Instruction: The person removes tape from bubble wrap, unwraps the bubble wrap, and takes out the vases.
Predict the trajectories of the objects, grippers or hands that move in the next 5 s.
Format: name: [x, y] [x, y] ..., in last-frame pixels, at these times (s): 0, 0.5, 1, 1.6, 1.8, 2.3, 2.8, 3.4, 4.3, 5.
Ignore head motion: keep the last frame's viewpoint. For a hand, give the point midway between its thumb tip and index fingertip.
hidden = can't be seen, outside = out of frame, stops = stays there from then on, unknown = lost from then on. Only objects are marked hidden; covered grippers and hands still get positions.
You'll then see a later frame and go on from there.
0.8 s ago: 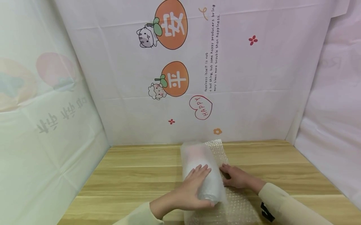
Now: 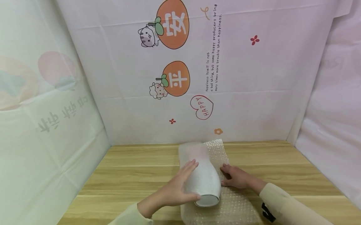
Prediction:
clear bubble wrap sheet: [203, 184] [201, 184] [199, 184] [198, 184] [197, 185] [196, 184] [194, 185] [191, 185] [188, 185] [187, 185]
left hand: [203, 178] [195, 179] [187, 178] [177, 182] [175, 184] [172, 187] [164, 185] [156, 182] [147, 184] [144, 190]

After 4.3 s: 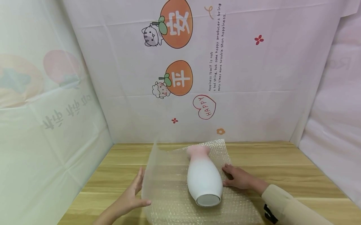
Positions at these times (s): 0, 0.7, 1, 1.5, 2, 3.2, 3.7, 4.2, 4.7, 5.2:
left hand: [149, 183] [146, 188] [146, 190] [146, 193] [145, 197] [145, 198] [145, 197] [146, 193] [153, 179] [166, 166]

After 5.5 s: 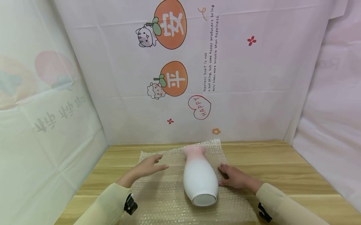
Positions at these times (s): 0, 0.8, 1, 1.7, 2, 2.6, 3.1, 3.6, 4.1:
left hand: [169, 160] [185, 157] [187, 158] [194, 158] [196, 157] [198, 155] stops

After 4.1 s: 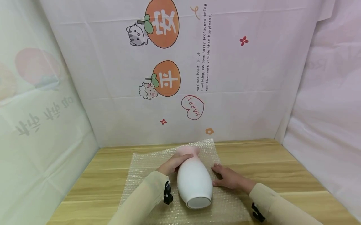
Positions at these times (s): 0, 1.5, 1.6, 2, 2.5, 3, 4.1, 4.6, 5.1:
pink and white vase: [194, 178] [195, 177] [195, 178] [195, 178] [195, 178] [194, 178] [185, 169] [177, 162] [168, 157]
left hand: [193, 156] [194, 156] [194, 156] [195, 157] [195, 155] [194, 155] [183, 146] [175, 140] [164, 136]

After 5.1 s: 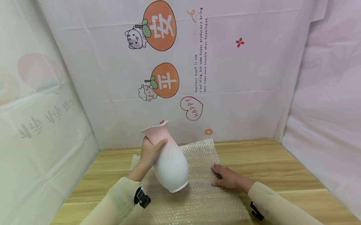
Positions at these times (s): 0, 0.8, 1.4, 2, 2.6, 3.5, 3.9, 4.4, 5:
pink and white vase: [168, 157] [151, 153] [137, 151] [124, 151] [112, 152] [98, 154] [94, 157] [89, 160] [88, 160]
left hand: [164, 137] [147, 135] [134, 134] [121, 135] [109, 138] [95, 141] [92, 144] [88, 145] [86, 146]

